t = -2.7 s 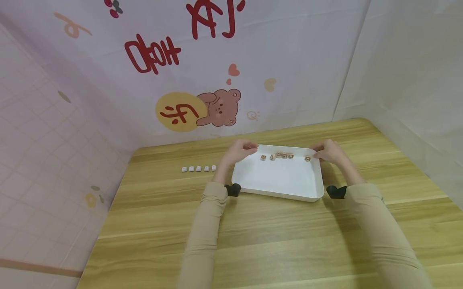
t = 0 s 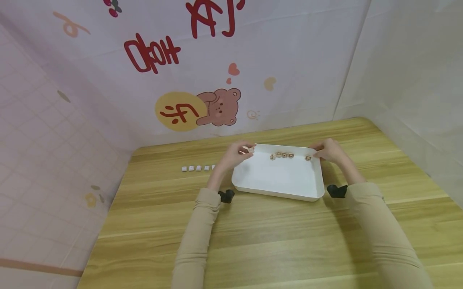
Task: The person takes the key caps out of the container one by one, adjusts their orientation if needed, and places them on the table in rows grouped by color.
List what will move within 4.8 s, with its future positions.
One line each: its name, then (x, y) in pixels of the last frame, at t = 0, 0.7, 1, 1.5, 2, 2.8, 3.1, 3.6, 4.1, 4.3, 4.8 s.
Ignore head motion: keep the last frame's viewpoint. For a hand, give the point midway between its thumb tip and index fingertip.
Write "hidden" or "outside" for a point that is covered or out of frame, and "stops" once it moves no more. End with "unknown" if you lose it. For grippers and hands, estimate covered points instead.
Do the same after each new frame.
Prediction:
peach keycap: (251, 150) (226, 161) (218, 172) (221, 174) stops
peach keycap: (273, 157) (273, 157) (273, 157) (273, 157) (273, 157) (273, 157) (273, 157) (273, 155) (274, 151) (272, 150) (260, 154)
left hand: (255, 151) (228, 163) (219, 173) (223, 176) (224, 173) (270, 147) (278, 151) (276, 158) (276, 152) (275, 151) (264, 155)

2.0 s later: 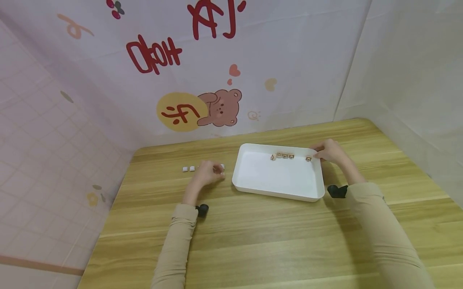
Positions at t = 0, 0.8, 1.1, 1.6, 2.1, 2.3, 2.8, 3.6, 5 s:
peach keycap: (273, 157) (273, 157) (273, 157) (273, 155) (275, 152) (273, 150) (260, 154) (221, 166) (215, 176)
left hand: (225, 174) (270, 147) (278, 152) (276, 158) (277, 152) (275, 151) (265, 156) (223, 167) (265, 149)

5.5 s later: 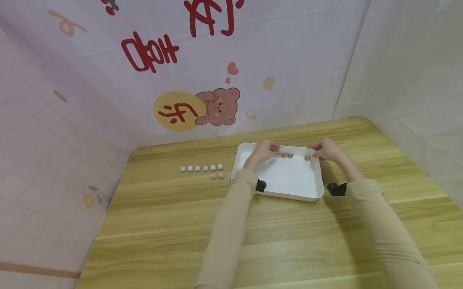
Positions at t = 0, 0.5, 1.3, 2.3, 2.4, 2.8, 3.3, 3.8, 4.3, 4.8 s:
peach keycap: (278, 155) (276, 156) (270, 146) (223, 162) (219, 163) (207, 170) (205, 176) stops
left hand: (280, 150) (278, 159) (275, 148) (225, 163) (222, 165) (208, 172) (205, 178) (206, 178) (250, 154) (283, 155)

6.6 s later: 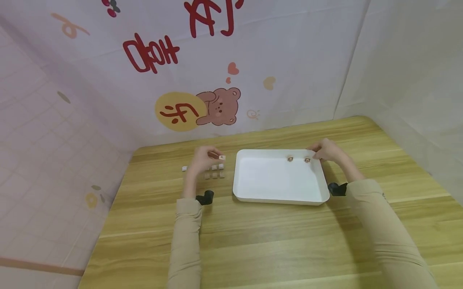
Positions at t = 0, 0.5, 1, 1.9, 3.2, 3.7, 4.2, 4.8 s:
peach keycap: (221, 157) (199, 175) stops
peach keycap: (290, 158) (290, 158) (290, 158) (290, 158) (292, 162) (285, 160) (278, 157) (275, 158)
left hand: (224, 159) (199, 176) (199, 176) (288, 151) (296, 166) (287, 163) (282, 160) (279, 160)

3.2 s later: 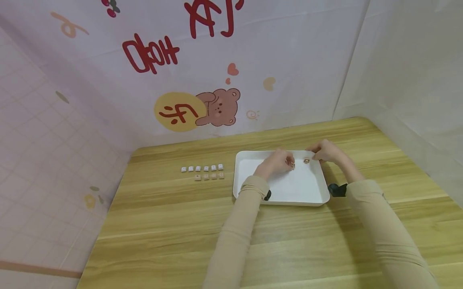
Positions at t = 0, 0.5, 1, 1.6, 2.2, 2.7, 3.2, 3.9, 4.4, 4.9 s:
peach keycap: (292, 163) (284, 161) (277, 158) (274, 159) (220, 162) (189, 176) stops
left hand: (295, 167) (287, 164) (281, 161) (278, 161) (223, 163) (189, 176) (191, 177) (266, 153) (308, 156) (311, 162)

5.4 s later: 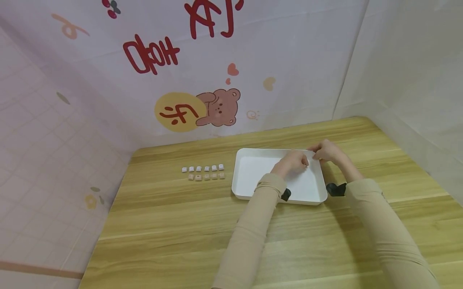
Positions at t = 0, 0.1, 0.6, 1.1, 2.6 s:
peach keycap: (305, 163) (304, 161) (294, 158) (284, 155) (186, 171)
left hand: (308, 167) (308, 166) (302, 163) (288, 159) (187, 171)

